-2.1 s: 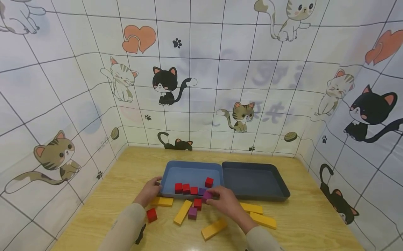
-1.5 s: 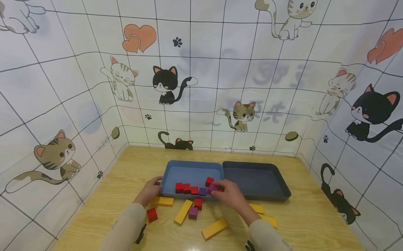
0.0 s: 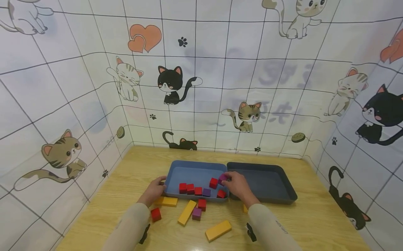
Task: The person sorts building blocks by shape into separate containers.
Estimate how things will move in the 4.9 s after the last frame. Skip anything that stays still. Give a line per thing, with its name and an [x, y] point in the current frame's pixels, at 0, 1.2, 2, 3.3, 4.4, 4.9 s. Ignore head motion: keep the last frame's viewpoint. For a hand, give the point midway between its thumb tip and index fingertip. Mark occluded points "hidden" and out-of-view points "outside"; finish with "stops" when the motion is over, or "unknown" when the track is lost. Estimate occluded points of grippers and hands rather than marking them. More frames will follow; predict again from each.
red cube: [156, 215] [156, 215] [156, 215] [156, 215] [156, 214] [157, 206]
left hand: [168, 182] [164, 178] [156, 187] [159, 214] [160, 216] [161, 208]
right hand: [226, 179] [231, 186] [231, 194] [234, 194] [231, 184] [231, 184]

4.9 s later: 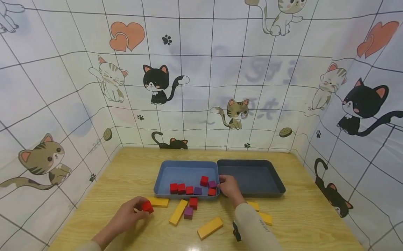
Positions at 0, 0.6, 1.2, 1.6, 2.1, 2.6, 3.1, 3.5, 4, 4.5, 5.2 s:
red cube: [147, 207] [154, 188] [166, 176] [173, 171] [182, 170] [190, 175] [194, 178] [196, 182] stops
left hand: [151, 209] [159, 189] [169, 177] [176, 173] [186, 171] [194, 177] [198, 180] [196, 178] [192, 175] [183, 172] [182, 177]

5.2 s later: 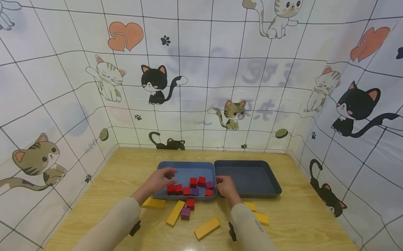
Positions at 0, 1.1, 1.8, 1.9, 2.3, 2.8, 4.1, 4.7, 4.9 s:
purple cube: [185, 214] [185, 214] [185, 214] [185, 214] [186, 214] [185, 214] [179, 198] [171, 183] [173, 179]
left hand: [180, 177] [187, 206] [188, 211] [188, 212] [188, 214] [187, 215] [181, 200] [173, 184] [175, 181]

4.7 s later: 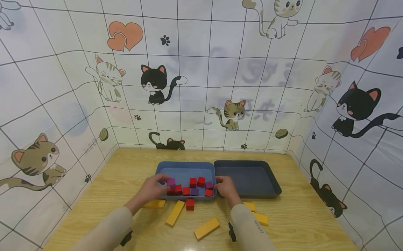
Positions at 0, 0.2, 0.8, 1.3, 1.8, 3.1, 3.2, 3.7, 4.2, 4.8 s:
purple cube: [171, 183] [173, 179] [179, 173] [183, 176] [185, 178] [186, 182] stops
left hand: [173, 185] [174, 181] [180, 174] [184, 177] [186, 179] [185, 176] [185, 177] [184, 187] [189, 200] [190, 203]

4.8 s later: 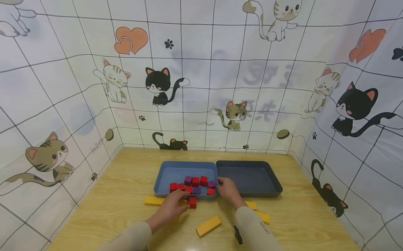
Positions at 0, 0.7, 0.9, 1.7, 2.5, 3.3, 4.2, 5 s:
red cube: [192, 203] [192, 203] [192, 203] [197, 208] [198, 206] [186, 181] [175, 171] [175, 175]
left hand: [192, 201] [193, 203] [193, 205] [199, 207] [199, 208] [186, 182] [177, 172] [177, 173]

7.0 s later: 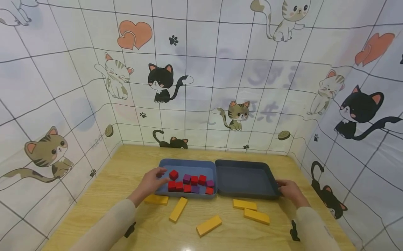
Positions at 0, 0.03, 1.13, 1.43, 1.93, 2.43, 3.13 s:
purple cube: [210, 183] [210, 184] [184, 181] stops
red cube: [195, 180] [194, 180] [169, 178] stops
purple cube: [187, 179] [186, 179] [162, 177] stops
red cube: [174, 175] [173, 174] [151, 171] stops
dark gray tray: [247, 178] [246, 179] [221, 177] stops
light blue tray: [186, 178] [185, 178] [160, 175] stops
left hand: [171, 175] [170, 175] [161, 178] [156, 185] [153, 196] [153, 200] [156, 203]
right hand: [281, 185] [280, 185] [253, 185] stops

